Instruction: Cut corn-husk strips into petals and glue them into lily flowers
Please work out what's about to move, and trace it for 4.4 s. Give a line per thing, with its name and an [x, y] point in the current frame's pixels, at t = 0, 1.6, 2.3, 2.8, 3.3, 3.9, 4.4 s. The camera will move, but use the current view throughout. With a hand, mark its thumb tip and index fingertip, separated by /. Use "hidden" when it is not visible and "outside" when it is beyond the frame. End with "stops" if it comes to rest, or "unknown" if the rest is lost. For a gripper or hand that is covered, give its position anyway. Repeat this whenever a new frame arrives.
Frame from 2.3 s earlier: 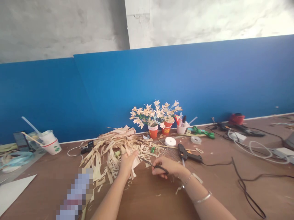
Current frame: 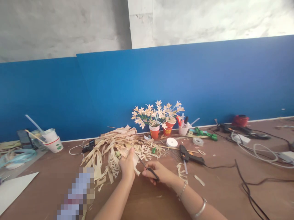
right hand: [142, 173]/[146, 174] [145, 174]/[150, 176] [149, 176]/[153, 178] [149, 177]/[153, 178] stops

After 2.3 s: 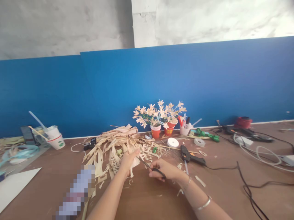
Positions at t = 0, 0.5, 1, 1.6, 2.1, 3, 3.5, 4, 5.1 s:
right hand: [149, 175]/[153, 177] [150, 176]/[153, 177] [150, 179]/[152, 179] [151, 179]/[153, 179] [151, 178]/[153, 179] [146, 176]/[149, 176] [143, 176]/[148, 177] [141, 177]/[145, 176] [152, 175]/[156, 176]

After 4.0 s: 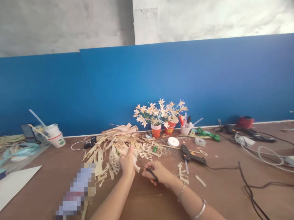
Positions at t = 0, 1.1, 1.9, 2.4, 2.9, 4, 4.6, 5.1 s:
black-handled scissors: [147, 169] [154, 167] [155, 167] [156, 167] [149, 168] stops
left hand: [131, 146]/[131, 149] [138, 147]/[134, 148] [141, 149]/[140, 149] [140, 150]/[140, 149] [134, 146]/[134, 147] stops
right hand: [141, 176]/[145, 175] [152, 174]/[156, 175] [152, 174]/[155, 176] [153, 173]/[156, 175] [145, 172]/[148, 175] [141, 171]/[145, 173] stops

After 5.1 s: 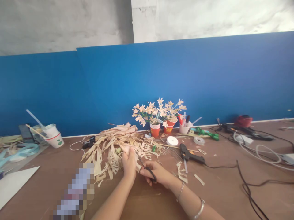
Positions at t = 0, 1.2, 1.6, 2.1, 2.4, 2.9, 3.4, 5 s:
right hand: [140, 171]/[143, 173] [139, 170]/[144, 172] [141, 170]/[145, 172] [142, 171]/[146, 173] [144, 171]/[148, 173] [147, 173]/[151, 174] [148, 175]/[152, 176] [144, 175]/[148, 176]

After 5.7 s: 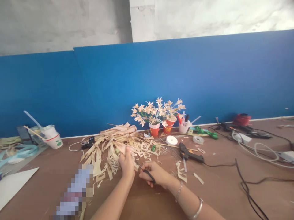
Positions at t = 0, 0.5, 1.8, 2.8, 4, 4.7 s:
black-handled scissors: [144, 170] [143, 170] [153, 160] [157, 149] [145, 166] [145, 165]
pale corn-husk strip: [133, 159] hidden [138, 156] [145, 153] [135, 156] [134, 156]
right hand: [139, 176]/[142, 176] [137, 176]/[140, 176] [145, 164]/[147, 159] [150, 153]/[153, 149] [140, 170]/[143, 172] [140, 169]/[144, 171]

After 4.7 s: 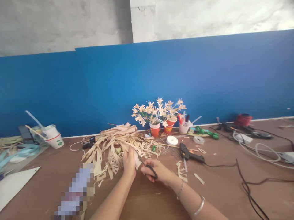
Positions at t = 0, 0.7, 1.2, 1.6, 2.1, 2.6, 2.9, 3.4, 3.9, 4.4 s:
right hand: [141, 169]/[145, 171] [143, 170]/[147, 172] [145, 172]/[148, 172] [145, 173]/[149, 173] [146, 174]/[149, 174] [145, 176]/[149, 176] [145, 175]/[148, 175] [145, 175]/[147, 174] [144, 174]/[146, 173] [145, 172]/[147, 172]

